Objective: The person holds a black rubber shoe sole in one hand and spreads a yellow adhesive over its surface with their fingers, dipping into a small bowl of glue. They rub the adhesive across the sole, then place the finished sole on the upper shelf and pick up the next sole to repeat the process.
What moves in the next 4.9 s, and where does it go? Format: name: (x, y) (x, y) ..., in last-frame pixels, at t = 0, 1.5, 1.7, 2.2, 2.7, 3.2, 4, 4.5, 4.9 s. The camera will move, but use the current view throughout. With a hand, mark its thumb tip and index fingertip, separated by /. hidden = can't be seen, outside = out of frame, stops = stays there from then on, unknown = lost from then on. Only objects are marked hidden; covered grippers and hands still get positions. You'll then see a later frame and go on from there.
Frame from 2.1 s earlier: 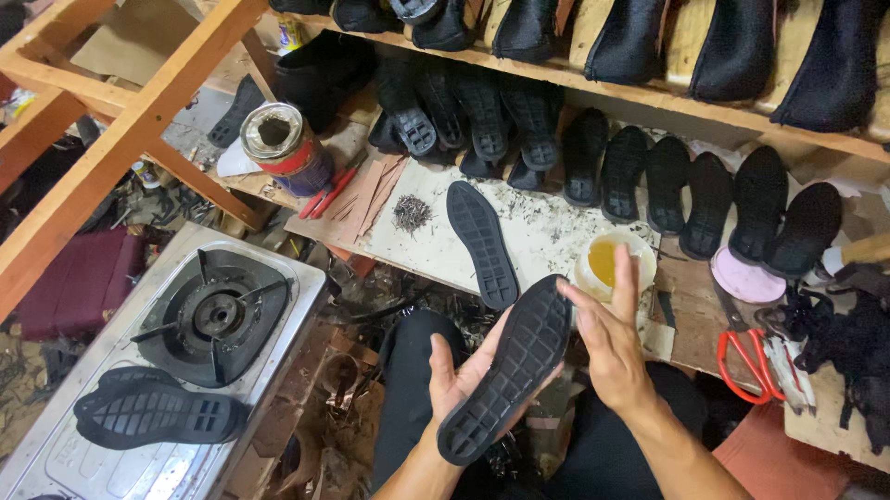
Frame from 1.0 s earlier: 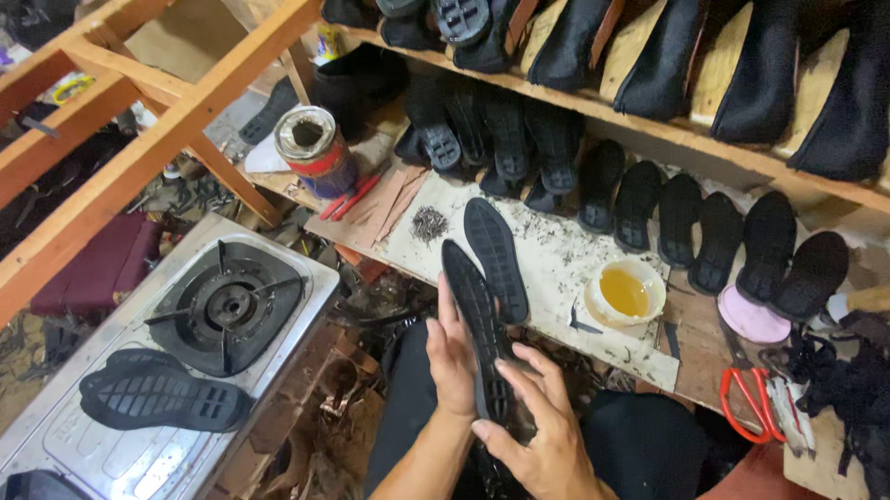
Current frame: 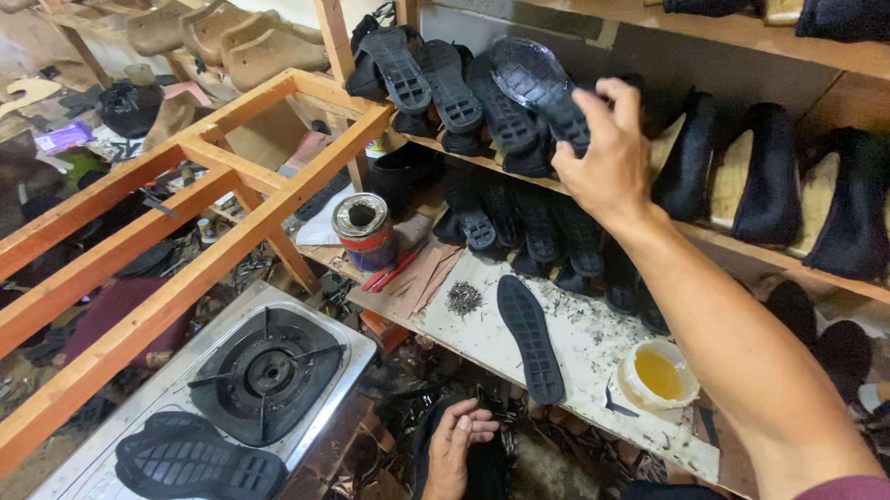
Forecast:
black rubber shoe sole: (542, 94) (601, 144) stops
black rubber shoe sole: (530, 337) (477, 422) (506, 456) (544, 458) (558, 480) (563, 440) (555, 448) (558, 421) (534, 387)
left hand: (469, 397)/(481, 381) (478, 404)/(487, 406) (494, 421)/(504, 426) (535, 433)/(548, 426) (550, 455)/(564, 441) (562, 462)/(571, 426) (550, 476)/(558, 414) (559, 446)/(562, 387) (555, 427)/(534, 369)
right hand: (559, 139)/(575, 88) (613, 389)/(633, 373) (624, 414)/(641, 380) (603, 478)/(593, 433) (609, 449)/(584, 417) (593, 473)/(593, 429) (609, 469)/(585, 448) (609, 467)/(580, 442) (597, 469)/(598, 436)

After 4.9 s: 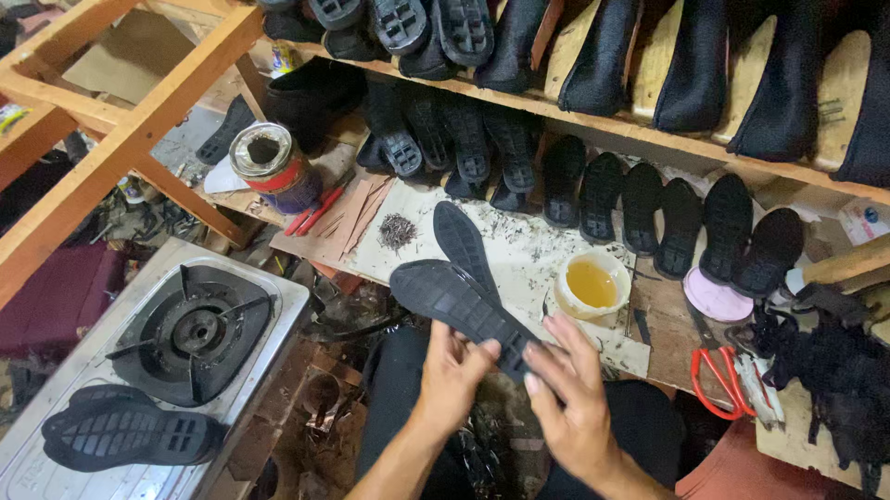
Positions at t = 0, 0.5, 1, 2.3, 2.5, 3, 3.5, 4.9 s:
black rubber shoe sole: (466, 314) (535, 406) (494, 380) (490, 362) (487, 360) (498, 383) (478, 365) (488, 331)
left hand: (492, 348)/(470, 295) (500, 427)/(521, 376) (490, 380)/(493, 344) (486, 359)/(490, 318) (480, 386)/(483, 334) (498, 402)/(510, 350) (481, 376)/(488, 326) (494, 348)/(491, 307)
right hand: (533, 381)/(531, 352) (555, 355)/(555, 300) (571, 322)/(587, 289) (541, 370)/(530, 363) (589, 324)/(598, 301) (536, 385)/(507, 354) (537, 390)/(507, 389) (551, 387)/(523, 368)

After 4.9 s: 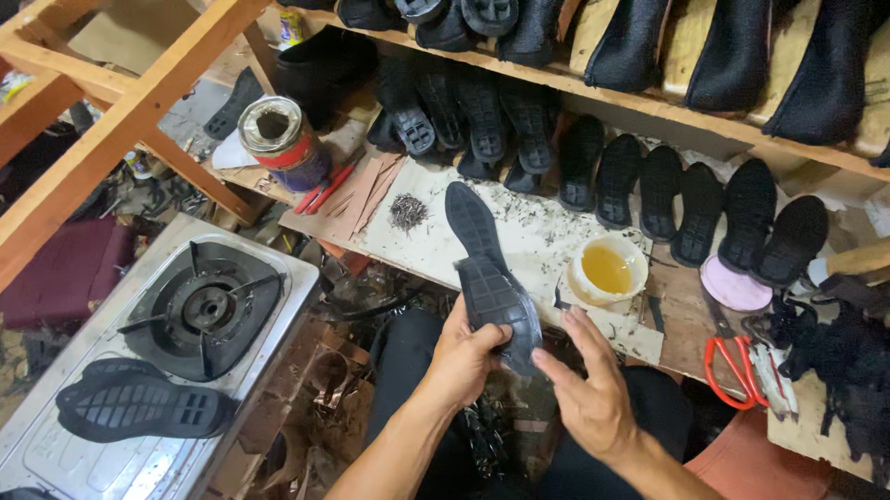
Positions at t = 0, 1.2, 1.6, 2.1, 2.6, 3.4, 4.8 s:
black rubber shoe sole: (499, 314) (496, 397) (479, 380) (474, 376) (494, 376) (501, 316) (471, 318)
left hand: (505, 331)/(502, 290) (432, 340)/(522, 335) (415, 331)/(505, 318) (405, 331)/(495, 308) (424, 328)/(521, 309) (431, 274)/(513, 251) (399, 276)/(440, 234)
right hand: (562, 372)/(534, 352) (546, 337)/(540, 290) (504, 421)/(495, 391) (570, 313)/(586, 294) (592, 310)/(578, 291) (472, 423)/(469, 376) (482, 401)/(504, 335)

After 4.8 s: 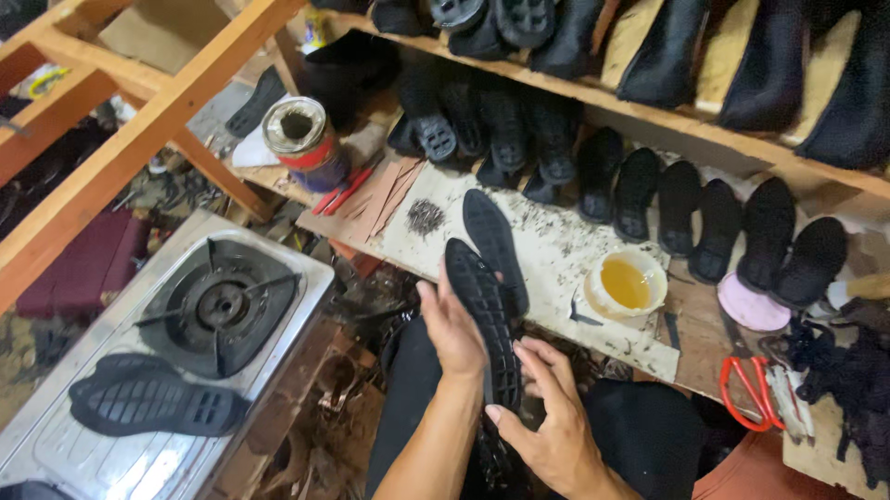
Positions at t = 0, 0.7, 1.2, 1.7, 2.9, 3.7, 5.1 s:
black rubber shoe sole: (485, 326) (611, 28) outside (601, 49) stops
black rubber shoe sole: (496, 247) (496, 247) (496, 247) (496, 247) (445, 367) (526, 415) (576, 413)
left hand: (416, 281)/(456, 240) (443, 41)/outside (464, 322)/(481, 294) (460, 364)/(474, 342) (442, 352)/(449, 338) (519, 398)/(538, 385) (443, 221)/(436, 217)
right hand: (494, 411)/(518, 345) (626, 165)/(685, 105) (594, 67)/(635, 9) (570, 139)/(604, 96) (604, 320)/(624, 295) (581, 365)/(558, 340) (586, 434)/(620, 380)

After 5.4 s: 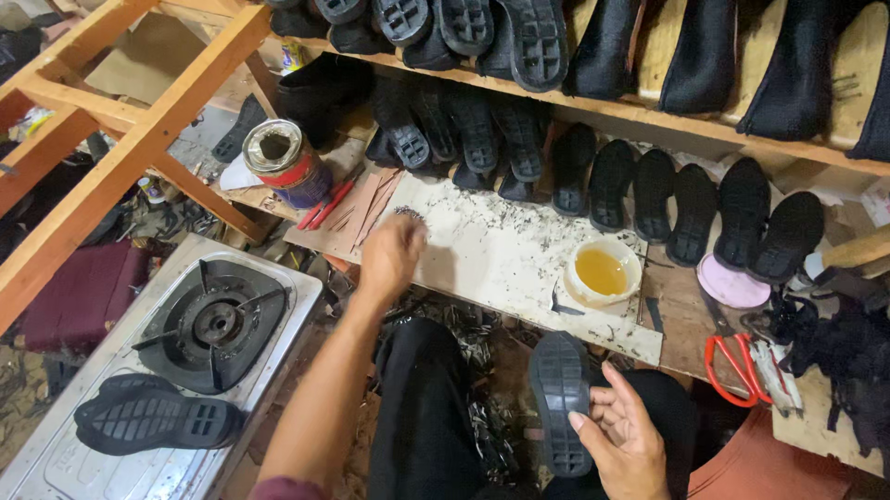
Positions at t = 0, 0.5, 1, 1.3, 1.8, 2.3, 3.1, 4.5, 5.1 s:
black rubber shoe sole: (562, 403) (498, 375) (481, 377) (507, 371) (508, 371) (518, 362) (492, 310) (509, 361) (526, 385)
left hand: (425, 230)/(420, 227) (509, 393)/(517, 373) (484, 392)/(493, 355) (503, 403)/(524, 356) (505, 397)/(521, 355) (507, 381)/(524, 336) (528, 366)/(517, 317) (500, 363)/(510, 323) (515, 390)/(534, 338)
right hand: (576, 419)/(607, 365) (571, 345)/(579, 311) (589, 318)/(595, 309) (555, 398)/(520, 378) (563, 407)/(536, 401) (563, 382)/(534, 362) (545, 377)/(564, 323) (559, 363)/(546, 331) (583, 340)/(549, 313)

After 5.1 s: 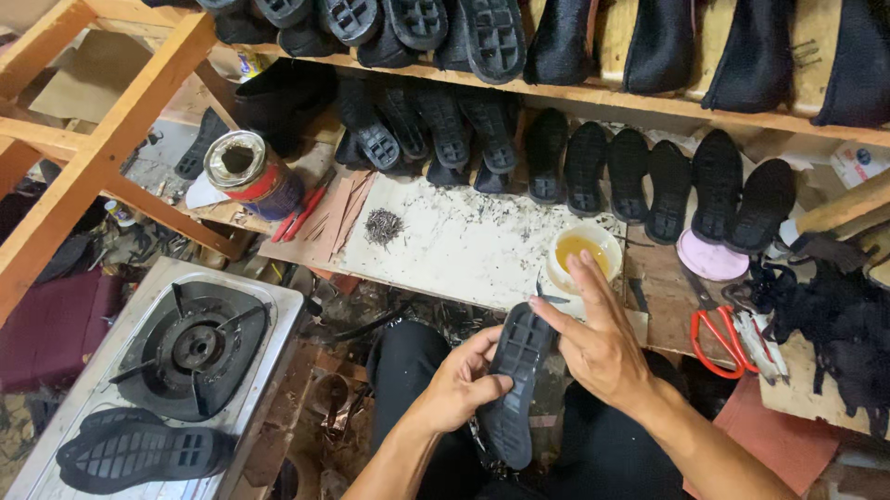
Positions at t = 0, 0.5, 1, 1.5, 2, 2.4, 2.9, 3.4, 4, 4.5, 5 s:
black rubber shoe sole: (515, 382) (502, 346) (500, 371) (493, 362) (488, 331) (480, 312) (498, 342) (472, 398) (487, 388) (488, 386) (495, 341)
left hand: (507, 385)/(521, 330) (496, 374)/(501, 327) (496, 395)/(510, 334) (496, 383)/(505, 330) (493, 366)/(494, 309) (493, 337)/(481, 291) (478, 396)/(489, 350) (420, 355)/(494, 331) (417, 350)/(503, 320) (420, 340)/(506, 314) (429, 304)/(506, 277)
right hand: (570, 328)/(534, 304) (563, 359)/(532, 349) (554, 358)/(520, 331) (547, 376)/(514, 353) (546, 366)/(523, 371) (548, 371)/(520, 367) (557, 357)/(557, 281) (563, 287)/(577, 247) (551, 362)/(526, 329) (511, 423)/(496, 387) (515, 386)/(501, 350)

